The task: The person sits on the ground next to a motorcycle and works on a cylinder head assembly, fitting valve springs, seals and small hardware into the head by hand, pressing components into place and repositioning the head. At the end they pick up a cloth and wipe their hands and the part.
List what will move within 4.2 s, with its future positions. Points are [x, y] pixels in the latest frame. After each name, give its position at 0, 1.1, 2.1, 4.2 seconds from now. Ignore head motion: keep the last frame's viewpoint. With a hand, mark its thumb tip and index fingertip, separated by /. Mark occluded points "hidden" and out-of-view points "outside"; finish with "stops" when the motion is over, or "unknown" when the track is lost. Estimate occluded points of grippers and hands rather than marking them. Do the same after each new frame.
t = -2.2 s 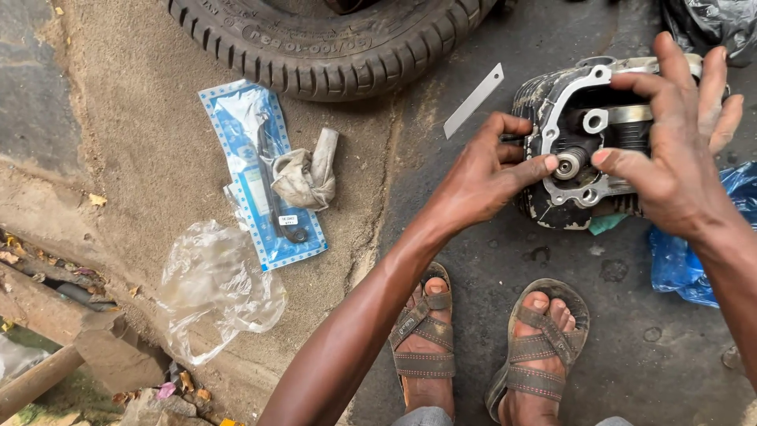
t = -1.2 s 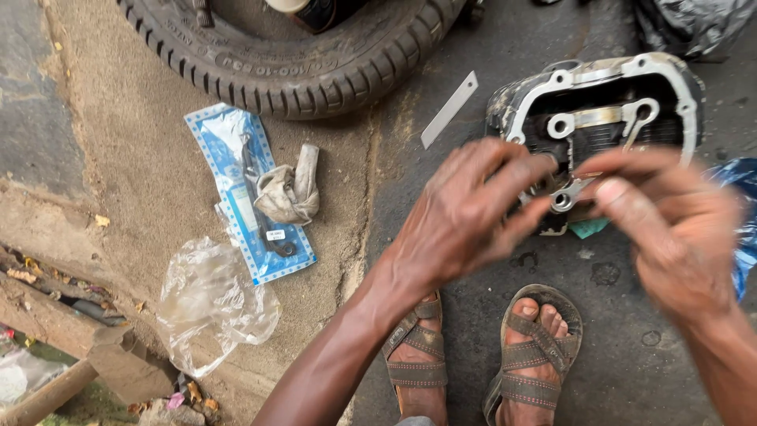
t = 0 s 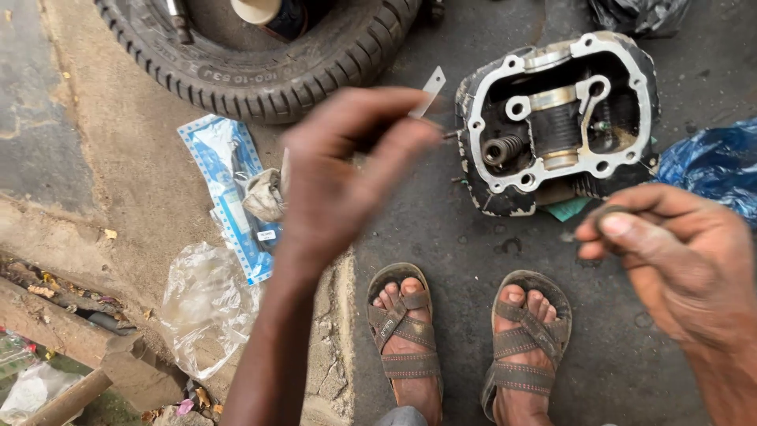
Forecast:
metal cylinder head: [556, 124] [555, 121] [563, 105] [636, 112]
small round spring retainer: [610, 220] [631, 158] [604, 162] hidden
left hand: [426, 128]/[421, 102] [498, 201]/[490, 195] [530, 149]/[523, 158] [571, 211]/[572, 202]
right hand: [616, 225]/[602, 218] [631, 159]/[636, 153] [606, 162]/[618, 158] [627, 227]/[597, 210]

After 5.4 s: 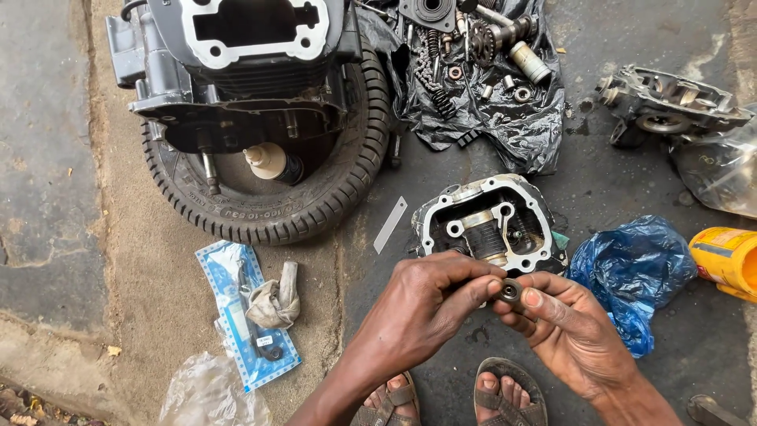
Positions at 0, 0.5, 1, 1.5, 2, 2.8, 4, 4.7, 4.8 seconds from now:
metal cylinder head: [487, 227] [487, 227] [472, 237] [469, 236] [469, 232] [485, 227] [594, 315] [516, 300] [511, 279]
dark coiled valve spring: hidden [454, 253] [453, 254] [452, 261] [521, 268] [639, 279] hidden [610, 278] [610, 278]
small round spring retainer: [509, 290] [439, 279] [444, 257] [450, 261] [443, 255] hidden hidden [620, 280] [620, 280]
left hand: [490, 287]/[495, 279] [426, 280]/[432, 280] [437, 260]/[435, 258] [443, 263]/[425, 230] [437, 260]/[423, 229] [424, 253]/[413, 230] [524, 345]/[469, 265] [446, 332]/[420, 255] [451, 305]/[435, 240]
right hand: [534, 295]/[513, 288] [511, 302]/[500, 293] [476, 270]/[506, 214] [458, 284]/[451, 251] [456, 263]/[447, 257] [644, 288]/[661, 292] [623, 308]/[611, 310] [549, 304]/[558, 277] [542, 279]/[555, 260]

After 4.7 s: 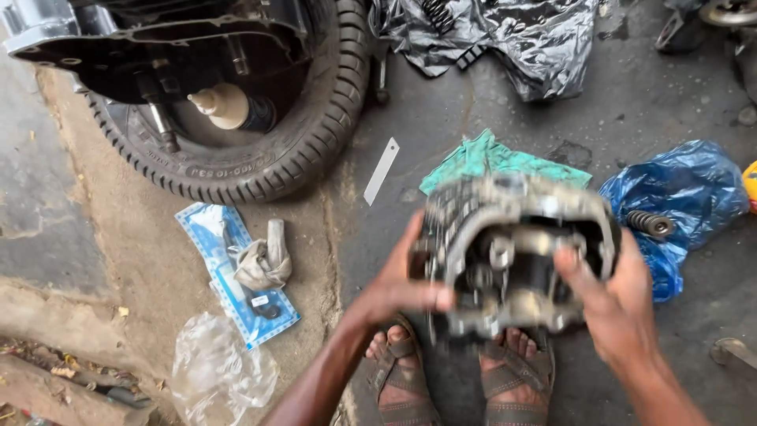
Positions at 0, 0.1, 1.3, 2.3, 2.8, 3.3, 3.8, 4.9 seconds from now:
metal cylinder head: [520, 258] [516, 234] [504, 172] [494, 180] [489, 174] [487, 172] [481, 180] [488, 179]
left hand: [442, 296]/[415, 208] [446, 267]/[430, 191] [451, 210]/[449, 184] [449, 202]/[451, 186] [440, 199]/[434, 192] [428, 189]/[428, 192] [426, 200]/[424, 195] [427, 203]/[420, 208]
right hand: [561, 258]/[573, 223] [553, 229]/[569, 204] [479, 203]/[504, 150] [439, 247]/[445, 154] [438, 245]/[441, 156] [437, 244]/[439, 157] [460, 240]/[483, 152] [445, 244]/[439, 167]

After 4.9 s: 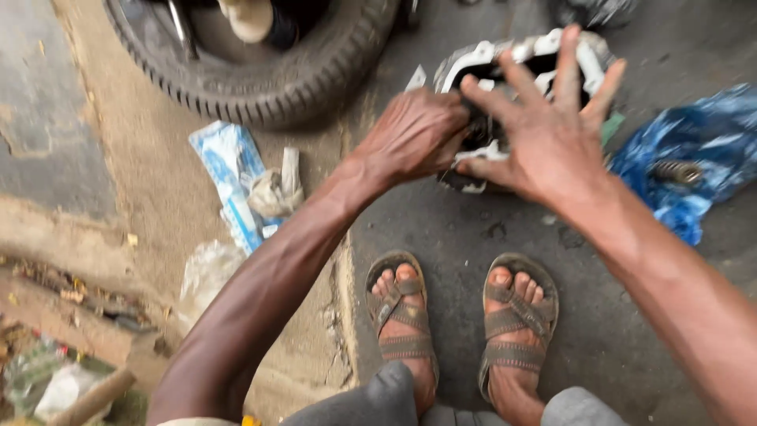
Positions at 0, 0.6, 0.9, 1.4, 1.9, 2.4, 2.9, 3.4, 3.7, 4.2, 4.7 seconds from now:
dark coiled valve spring: [677, 173] [677, 173] [677, 173] [677, 173] [715, 177] [630, 193] [543, 205] [459, 129] [459, 115] [470, 121] [464, 120]
small round spring retainer: [692, 174] [692, 174] [692, 174] [692, 174] [665, 186] [640, 197] [545, 165] [449, 132] [450, 117] hidden hidden
left hand: [452, 133]/[443, 138] [448, 130]/[434, 136] [455, 136]/[449, 124] [461, 134]/[458, 117] [499, 214]/[509, 196] [579, 229]/[593, 192] [533, 231]/[534, 193] [447, 145]/[441, 119] [455, 132]/[450, 109] [464, 139]/[461, 109] [444, 137]/[452, 100]
right hand: [466, 175]/[469, 90] [459, 174]/[464, 92] [459, 174]/[466, 92] [532, 154]/[597, 58] [686, 174]/[709, 162] [613, 192]/[629, 169] [534, 226]/[553, 177] [454, 149]/[460, 103] [458, 131]/[463, 84] [498, 146]/[500, 116] [465, 145]/[472, 111]

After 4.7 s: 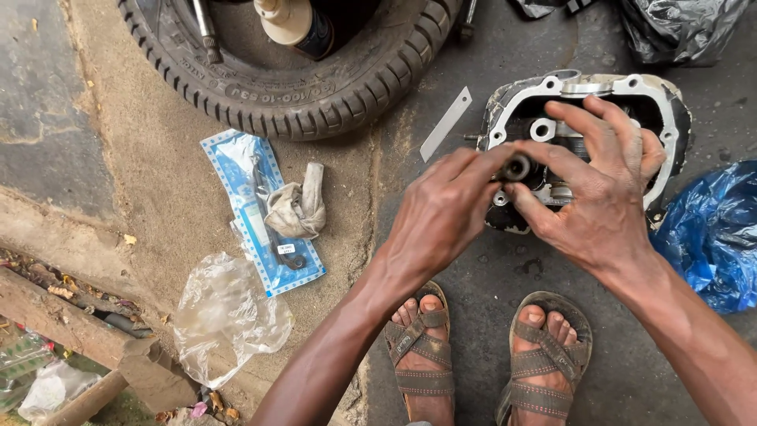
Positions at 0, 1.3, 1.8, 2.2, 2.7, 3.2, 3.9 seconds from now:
dark coiled valve spring: [517, 167] [691, 139] [687, 138] [680, 144] [521, 167] [509, 170] [514, 166]
small round spring retainer: hidden [505, 220] [505, 220] [505, 220] [505, 220] [505, 220] [493, 211]
left hand: [494, 185]/[508, 147] [515, 166]/[505, 171] [520, 173]/[512, 161] [527, 175]/[518, 159] [495, 191]/[509, 142] [495, 190]/[498, 171] [498, 221]/[491, 194]
right hand: [513, 191]/[524, 156] [665, 146]/[699, 127] [659, 148]/[695, 125] [654, 153]/[694, 124] [517, 186]/[527, 155] [509, 197]/[514, 162] [511, 188]/[516, 160]

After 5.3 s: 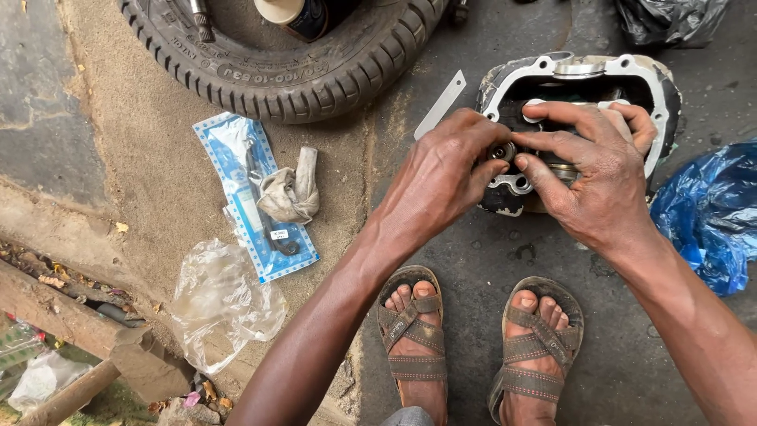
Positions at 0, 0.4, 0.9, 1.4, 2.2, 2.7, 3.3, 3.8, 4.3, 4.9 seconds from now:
dark coiled valve spring: [511, 151] [510, 150] [508, 146] [510, 144] [514, 148] [558, 104] [736, 111] [737, 171] [543, 282] [531, 285]
small round spring retainer: [500, 151] [484, 142] [496, 148] [493, 146] [476, 142] [455, 138] [440, 173] [423, 206] [428, 215] [428, 215]
left hand: [504, 166]/[507, 141] [483, 161]/[486, 130] [496, 168]/[502, 133] [495, 165]/[498, 131] [479, 159]/[479, 128] [462, 160]/[455, 124] [442, 183]/[443, 167] [426, 217]/[424, 197] [539, 305]/[529, 254] [527, 300]/[519, 271]
right hand: [521, 163]/[518, 143] [509, 177]/[517, 142] [511, 172]/[519, 141] [512, 169]/[523, 143] [554, 172]/[563, 134] [544, 136]/[550, 107] outside/[708, 107] outside/[743, 133] [538, 300]/[539, 263] [532, 298]/[532, 260]

